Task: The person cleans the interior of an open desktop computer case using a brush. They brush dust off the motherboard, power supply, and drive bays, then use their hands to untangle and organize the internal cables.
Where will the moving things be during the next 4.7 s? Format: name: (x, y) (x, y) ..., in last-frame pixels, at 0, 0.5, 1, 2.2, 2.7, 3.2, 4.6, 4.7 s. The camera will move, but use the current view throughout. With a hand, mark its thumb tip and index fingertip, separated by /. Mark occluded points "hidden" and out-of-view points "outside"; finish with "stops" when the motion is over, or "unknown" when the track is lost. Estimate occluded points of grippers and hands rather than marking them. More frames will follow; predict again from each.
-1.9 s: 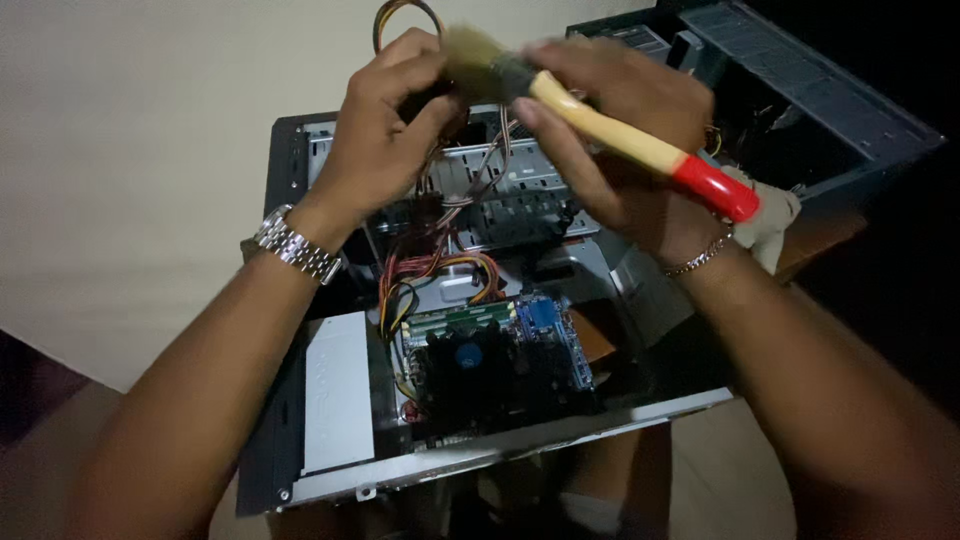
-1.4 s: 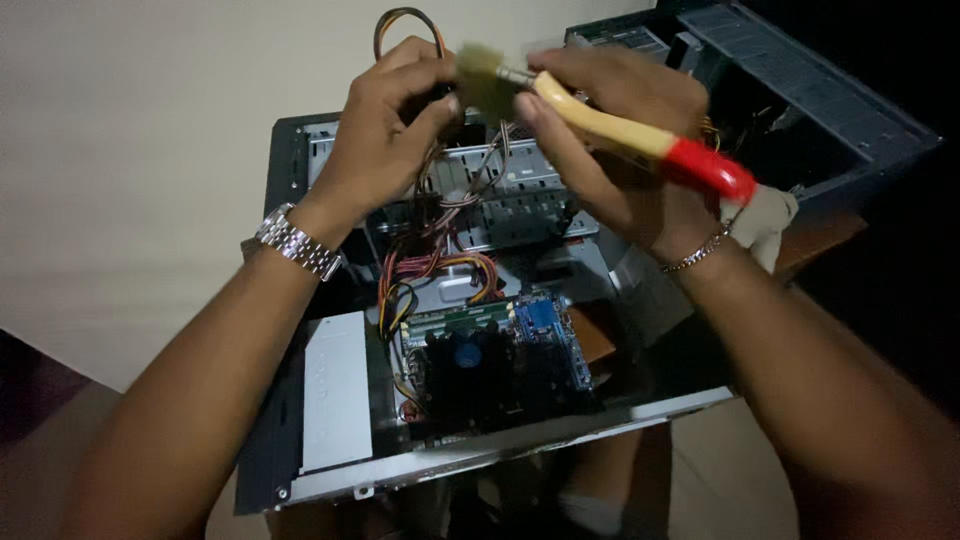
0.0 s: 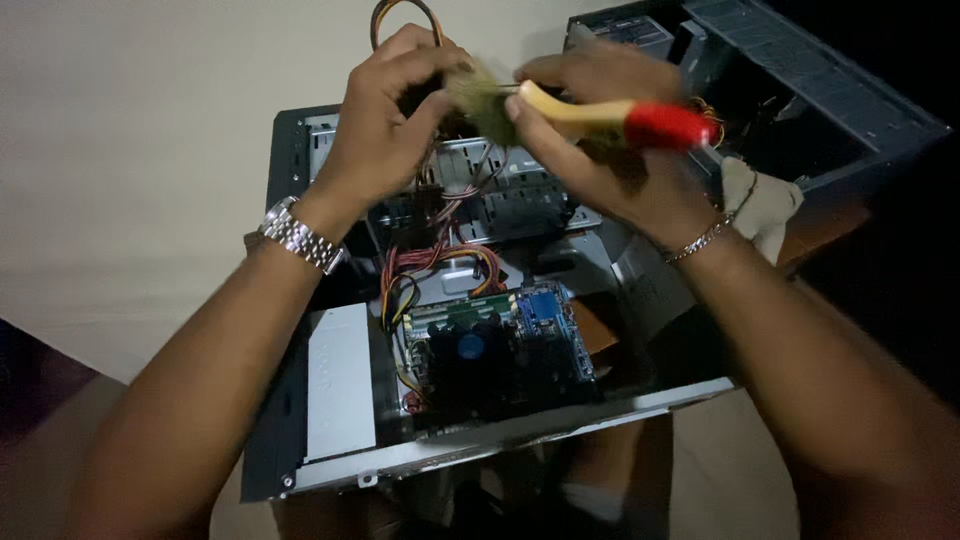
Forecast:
paintbrush with red-tipped yellow handle: (582, 117) (599, 105) (558, 119) hidden (556, 155) stops
bundle of multicolored power cables: (427, 147) (428, 150) (423, 144) (445, 148) (443, 158) (454, 177) (470, 191) (469, 193)
left hand: (455, 85)/(476, 63) (458, 89)/(470, 92) (456, 74)/(463, 48) (481, 108)/(489, 83) (450, 64)/(448, 77) (475, 88)/(490, 77) (459, 53)/(467, 27) (466, 60)/outside
right hand: (507, 101)/(520, 81) (514, 90)/(530, 44) (547, 142)/(554, 110) (458, 170)/(455, 57) (515, 151)/(504, 109) (474, 182)/(461, 97) (468, 158)/(463, 151) (489, 126)/(481, 124)

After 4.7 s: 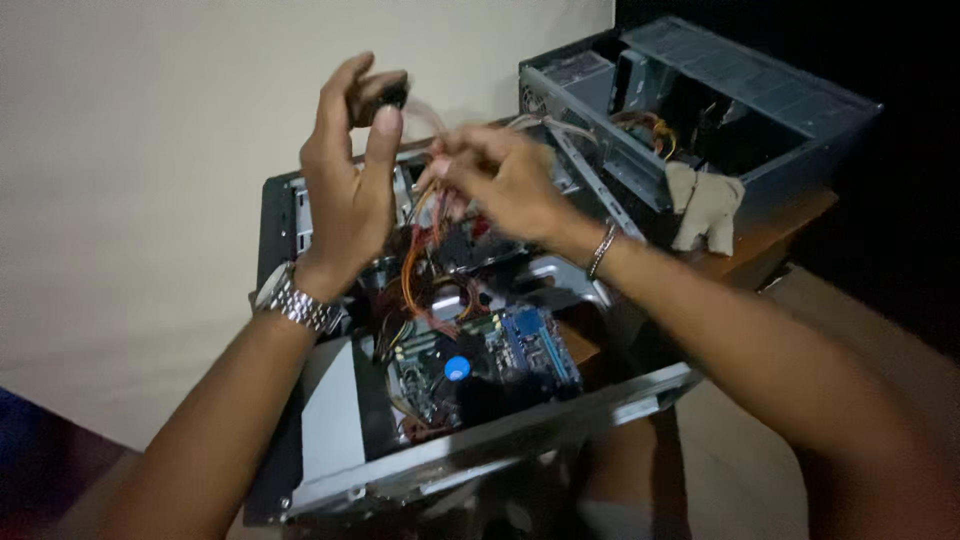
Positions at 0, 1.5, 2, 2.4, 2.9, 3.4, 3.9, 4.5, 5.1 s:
bundle of multicolored power cables: (422, 222) (421, 301) (419, 304) (407, 307) (416, 314) (419, 309) (425, 315) (422, 317) (410, 322)
left hand: (389, 114)/(372, 59) (391, 322)/(388, 330) (397, 314)/(375, 333) (404, 316)/(390, 339) (416, 306)/(395, 339) (408, 313)/(395, 341) (408, 315)/(390, 346) (378, 334)/(387, 283) (388, 322)/(398, 324)
right hand: (434, 163)/(429, 162) (485, 285)/(456, 283) (550, 336)/(484, 331) (398, 336)/(385, 271) (420, 323)/(432, 309) (421, 299)/(421, 294) (425, 277)/(421, 276) (408, 286)/(413, 287) (395, 287)/(402, 291)

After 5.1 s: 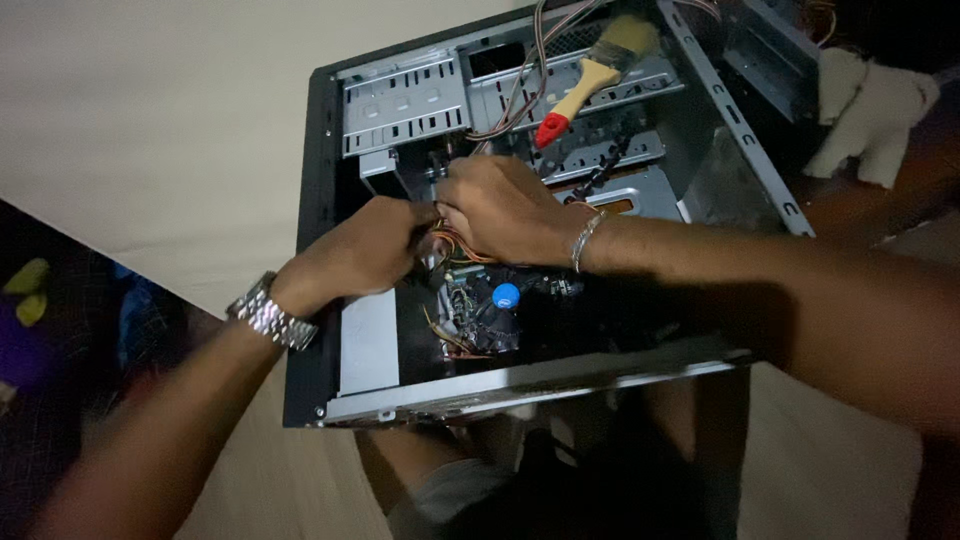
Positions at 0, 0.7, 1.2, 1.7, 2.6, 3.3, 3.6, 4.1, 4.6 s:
bundle of multicolored power cables: (456, 245) (436, 233) (436, 233) (431, 235) (436, 229) (434, 240) (442, 248) (444, 248) (455, 241)
left hand: (432, 243)/(443, 245) (425, 235)/(406, 261) (439, 221)/(436, 236) (443, 244)/(458, 221) (432, 241)/(439, 214) (429, 244)/(441, 204) (431, 246)/(444, 227) (434, 238)/(443, 225) (426, 241)/(440, 250)
right hand: (441, 205)/(450, 210) (464, 257)/(476, 265) (432, 272)/(439, 274) (440, 247)/(445, 256) (450, 230)/(440, 224) (435, 230)/(433, 228) (442, 221)/(441, 224) (446, 243)/(450, 244) (448, 220)/(423, 186)

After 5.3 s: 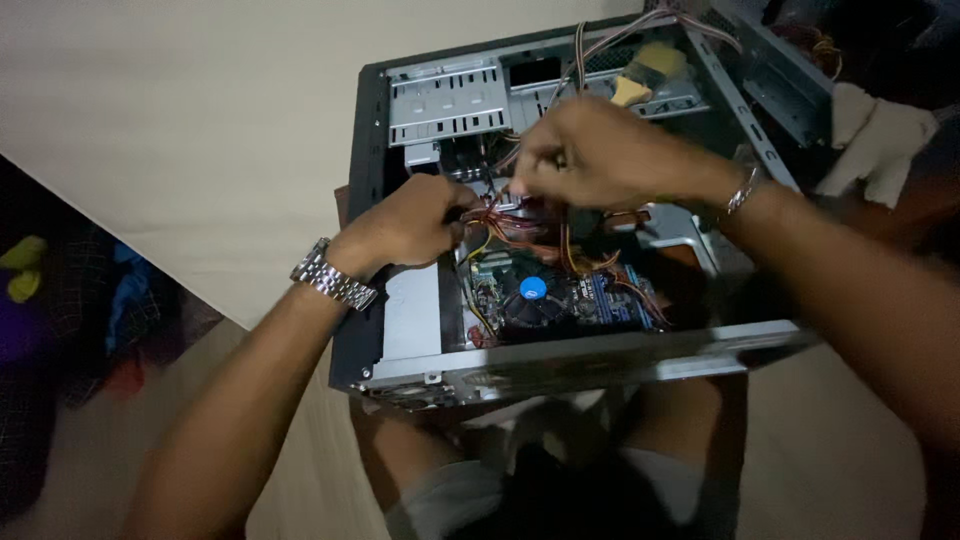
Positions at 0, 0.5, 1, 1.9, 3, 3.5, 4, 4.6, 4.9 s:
bundle of multicolored power cables: (498, 220) (492, 225) (490, 229) (490, 230) (472, 223) (471, 227) (468, 238) (462, 231) (470, 214)
left hand: (478, 232)/(483, 231) (474, 239)/(472, 219) (475, 243)/(483, 184) (475, 228)/(471, 232) (464, 218)/(465, 227) (462, 214)/(468, 209) (453, 222)/(466, 214) (468, 236)/(470, 218) (462, 226)/(458, 224)
right hand: (514, 185)/(524, 193) (473, 120)/(496, 130) (468, 192)/(487, 191) (500, 216)/(513, 209) (473, 238)/(502, 256) (474, 206)/(488, 222) (467, 210)/(472, 226) (456, 202)/(460, 211) (498, 261)/(491, 270)

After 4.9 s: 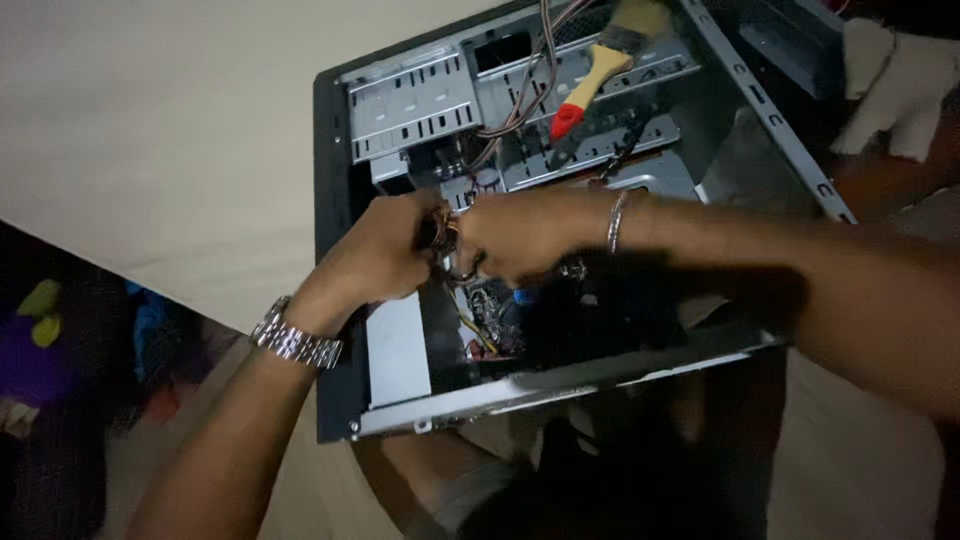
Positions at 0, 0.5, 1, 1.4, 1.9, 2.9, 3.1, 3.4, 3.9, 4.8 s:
bundle of multicolored power cables: (447, 228) (454, 223) (457, 227) (448, 223) (458, 231) (463, 253) (466, 254) (453, 246) (470, 244) (456, 245)
left hand: (441, 242)/(437, 238) (437, 238)/(438, 224) (441, 249)/(446, 226) (440, 252)/(454, 200) (443, 244)/(454, 224) (445, 236)/(443, 248) (442, 240)/(447, 245) (445, 239)/(451, 241) (447, 261)/(439, 221) (440, 245)/(450, 210)
right hand: (482, 276)/(479, 284) (478, 290)/(500, 287) (498, 277)/(514, 272) (453, 236)/(459, 253) (442, 155)/(470, 177) (432, 234)/(465, 263) (440, 238)/(475, 253) (435, 226)/(465, 244) (457, 215)/(482, 216) (473, 230)/(483, 228)

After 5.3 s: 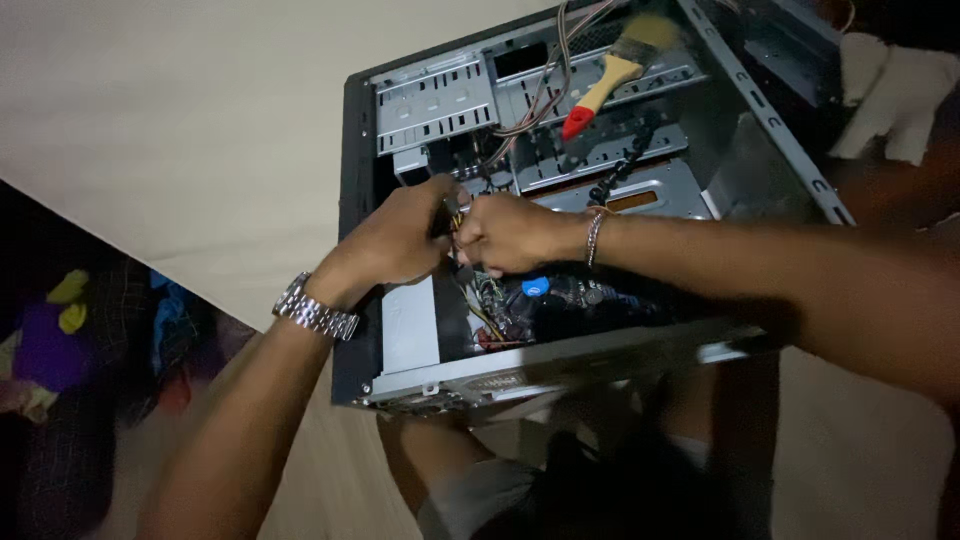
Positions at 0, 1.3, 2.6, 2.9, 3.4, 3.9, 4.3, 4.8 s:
bundle of multicolored power cables: (459, 224) (453, 222) (468, 238) (463, 243) (457, 243) (460, 227) (472, 233) (468, 233)
left hand: (450, 235)/(462, 190) (456, 222)/(448, 228) (462, 232)/(449, 262) (468, 241)/(451, 259) (440, 226)/(444, 243) (469, 234)/(472, 199) (449, 233)/(442, 189) (440, 224)/(443, 188)
right hand: (460, 258)/(485, 272) (454, 244)/(453, 265) (476, 252)/(498, 229) (476, 257)/(479, 229) (462, 247)/(455, 216) (450, 203)/(439, 186) (454, 205)/(454, 208) (451, 217)/(448, 198)

